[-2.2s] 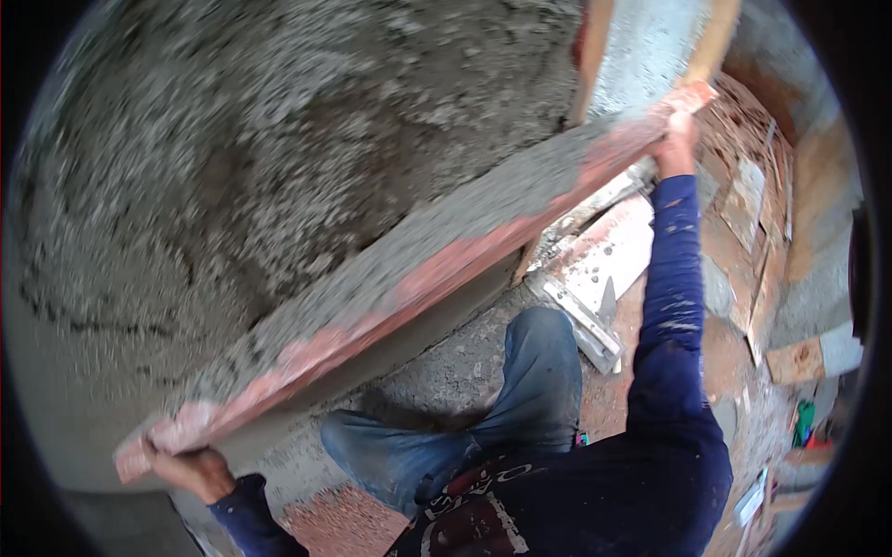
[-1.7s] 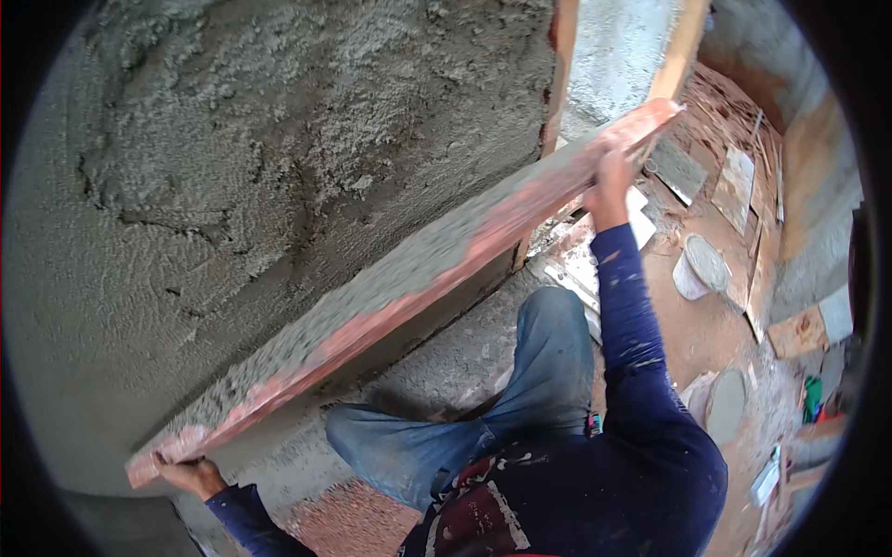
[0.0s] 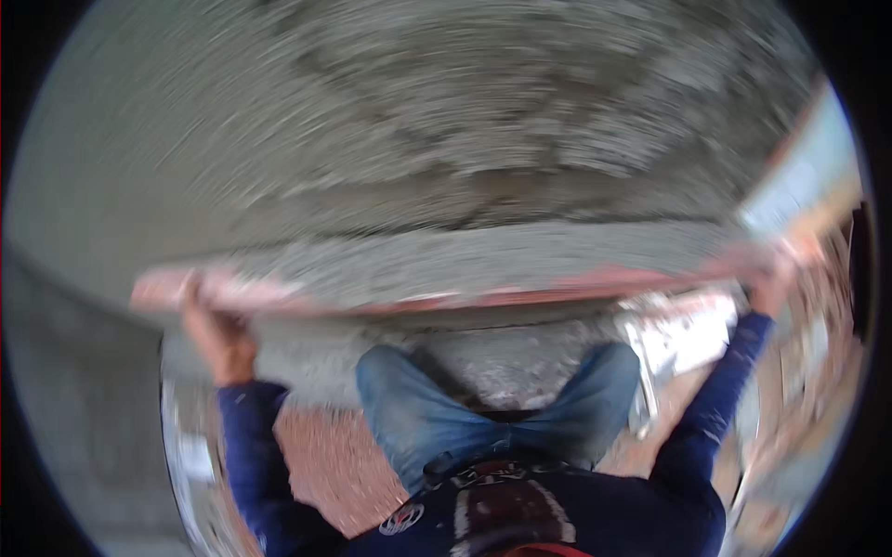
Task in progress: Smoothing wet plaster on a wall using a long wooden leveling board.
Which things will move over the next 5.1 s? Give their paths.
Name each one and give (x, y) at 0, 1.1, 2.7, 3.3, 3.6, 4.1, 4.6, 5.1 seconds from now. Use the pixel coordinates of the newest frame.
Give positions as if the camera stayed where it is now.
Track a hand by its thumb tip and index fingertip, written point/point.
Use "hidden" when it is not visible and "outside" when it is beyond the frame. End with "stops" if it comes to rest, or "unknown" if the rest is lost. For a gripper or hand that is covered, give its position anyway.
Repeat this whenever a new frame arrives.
long reddish wooden leveling board: (502, 272) (459, 260) (372, 308) (506, 251) (545, 254) (371, 351) (342, 306) (362, 280)
left hand: (184, 284)/(204, 273) (145, 276)/(162, 268) (104, 299)/(119, 293) (82, 269)/(110, 263) (98, 264)/(121, 258) (84, 314)/(111, 311) (98, 297)/(111, 292) (87, 281)/(102, 277)
right hand: (752, 249)/(760, 238) (784, 243)/(790, 233) (598, 282)/(577, 280) (761, 237)/(753, 237) (804, 244)/(795, 239) (637, 316)/(604, 316) (542, 287)/(527, 303) (692, 235)/(658, 241)

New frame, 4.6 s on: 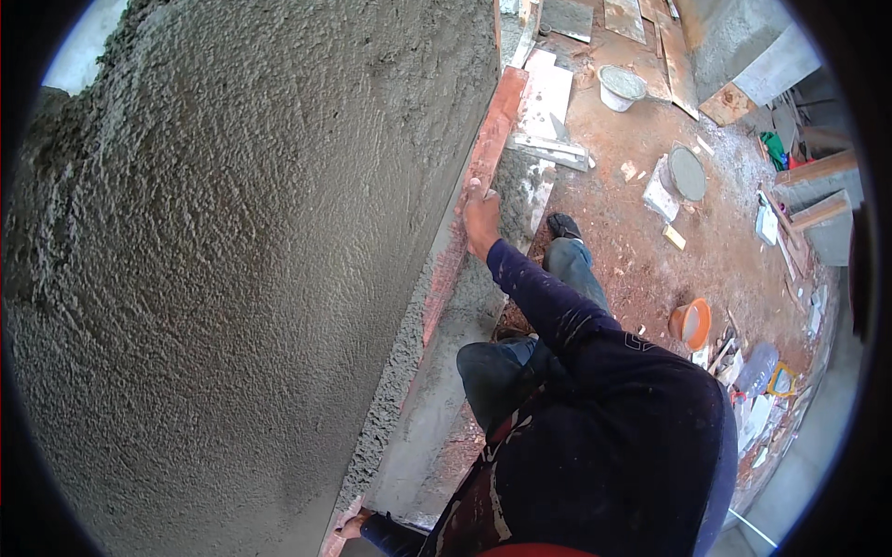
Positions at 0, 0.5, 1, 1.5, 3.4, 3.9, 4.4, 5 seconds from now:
long reddish wooden leveling board: (429, 299) (439, 264) (469, 162) (482, 246) (404, 424) (405, 431) (397, 449) (377, 487)
left hand: (331, 526)/(329, 514) (327, 515)/(325, 501) (341, 457)/(341, 432) (362, 492)/(362, 472) (369, 521)/(365, 507) (356, 551)/(357, 541) stops
right hand: (476, 185)/(478, 196) (498, 102)/(489, 119) outside/(529, 2) (537, 82)/(533, 97) (485, 142)/(482, 133) (442, 319)/(437, 325) (432, 316)/(427, 321) (419, 295)/(419, 289)

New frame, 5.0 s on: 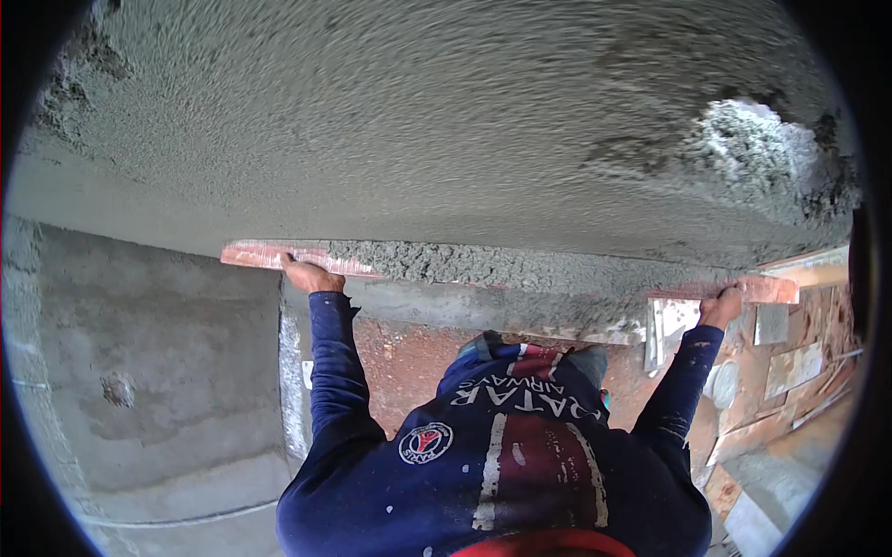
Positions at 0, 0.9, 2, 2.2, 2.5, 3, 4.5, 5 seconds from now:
long reddish wooden leveling board: (523, 272) (455, 301) (399, 276) (402, 277) (467, 279) (519, 280) (471, 280) (474, 271)
left hand: (284, 253)/(298, 242) (249, 284)/(262, 269) (251, 265)/(269, 262) (250, 263)/(267, 259) (250, 265)/(260, 256) (251, 257)/(272, 244) (217, 275)/(229, 270) (219, 266)/(215, 265)
right hand: (740, 278)/(733, 275) (717, 290)/(713, 285) (646, 279)/(636, 270) (646, 280)/(637, 271) (632, 284)/(637, 294) (706, 282)/(696, 274) (613, 283)/(608, 279) (626, 278)/(622, 275)

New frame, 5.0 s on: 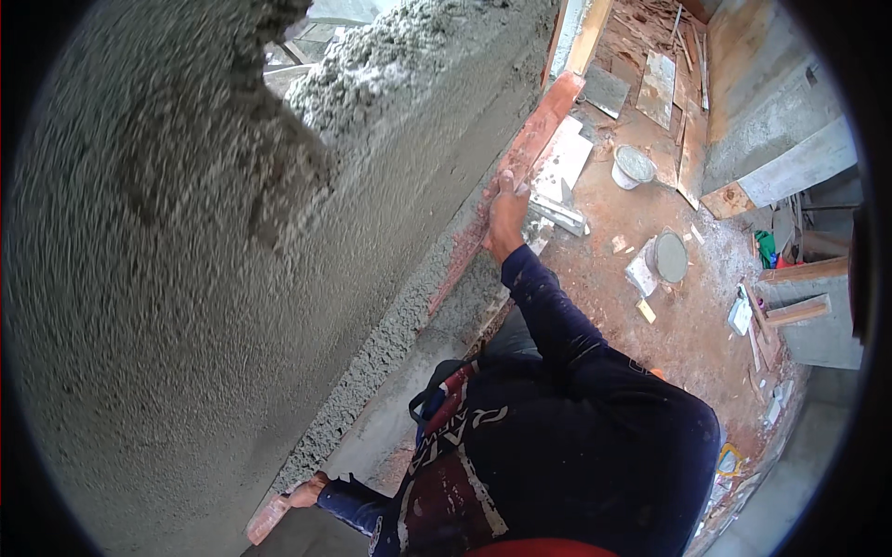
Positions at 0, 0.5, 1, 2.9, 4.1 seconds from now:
long reddish wooden leveling board: (421, 295) (479, 217) (517, 137) (541, 62) (370, 293)
left hand: (280, 492)/(278, 495) (264, 493)/(269, 483) (320, 399)/(310, 376) outside/(170, 526) outside/(225, 542)
right hand: (507, 175)/(504, 177) (579, 75)/(572, 82) outside outside (530, 89)/(525, 100)

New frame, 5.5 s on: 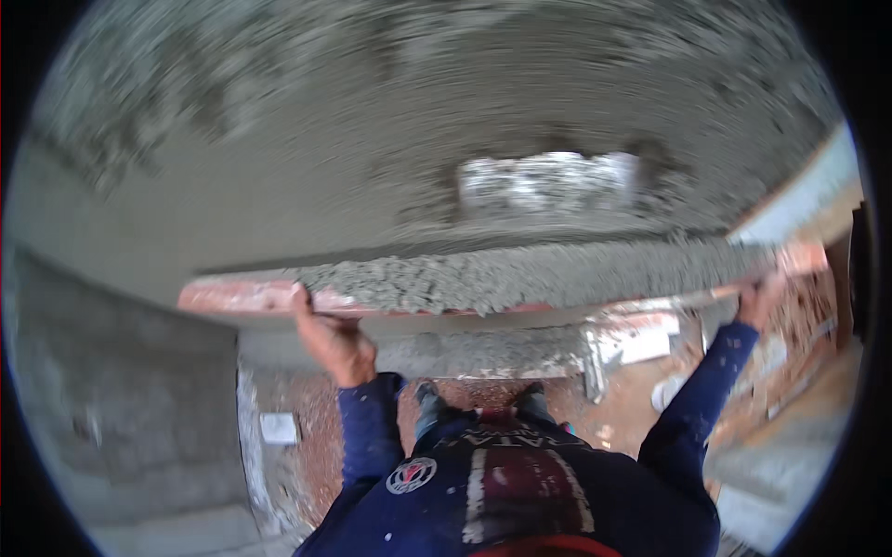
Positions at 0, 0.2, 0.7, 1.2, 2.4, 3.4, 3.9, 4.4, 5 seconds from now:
long reddish wooden leveling board: (523, 278) (462, 299) (460, 282) (473, 268) (488, 235) (588, 207) (561, 221) (449, 247) (469, 224)
left hand: (298, 295)/(311, 285) (268, 313)/(276, 298) (218, 291)/(225, 285) (218, 283)/(222, 278) (220, 318)/(221, 304) (233, 247)/(234, 247) (235, 261)/(247, 253) (199, 286)/(203, 279) (197, 277)/(204, 267)
right hand: (773, 251)/(766, 247) (724, 260)/(715, 250) (596, 277)/(610, 281) (615, 268)/(625, 267) (626, 228)/(645, 232) (757, 203)/(752, 201) (752, 205)/(747, 204) (584, 242)/(616, 253) (665, 205)/(682, 216)

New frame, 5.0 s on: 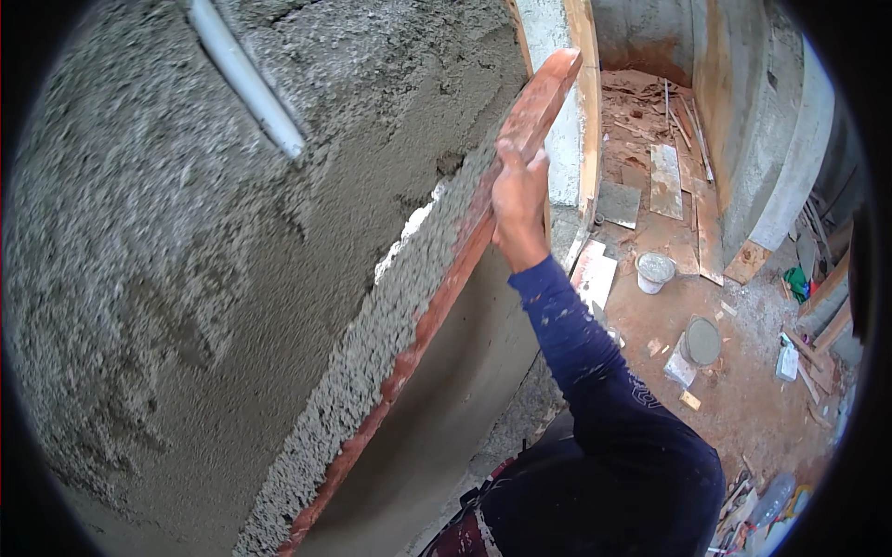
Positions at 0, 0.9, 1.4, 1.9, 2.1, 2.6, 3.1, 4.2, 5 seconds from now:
long reddish wooden leveling board: (407, 309) (437, 297) (393, 359) (429, 309) (381, 231) (419, 245) (494, 521) outside outside
left hand: outside outside outside outside outside (232, 552)/(265, 526) outside outside outside
right hand: (509, 144)/(525, 144) (541, 118)/(549, 123) (486, 213)/(509, 198) (534, 133)/(535, 139) (511, 39)/(504, 48) (574, 30)/(576, 35) (547, 376)/(545, 370) (638, 412)/(639, 408) (602, 420)/(597, 417)

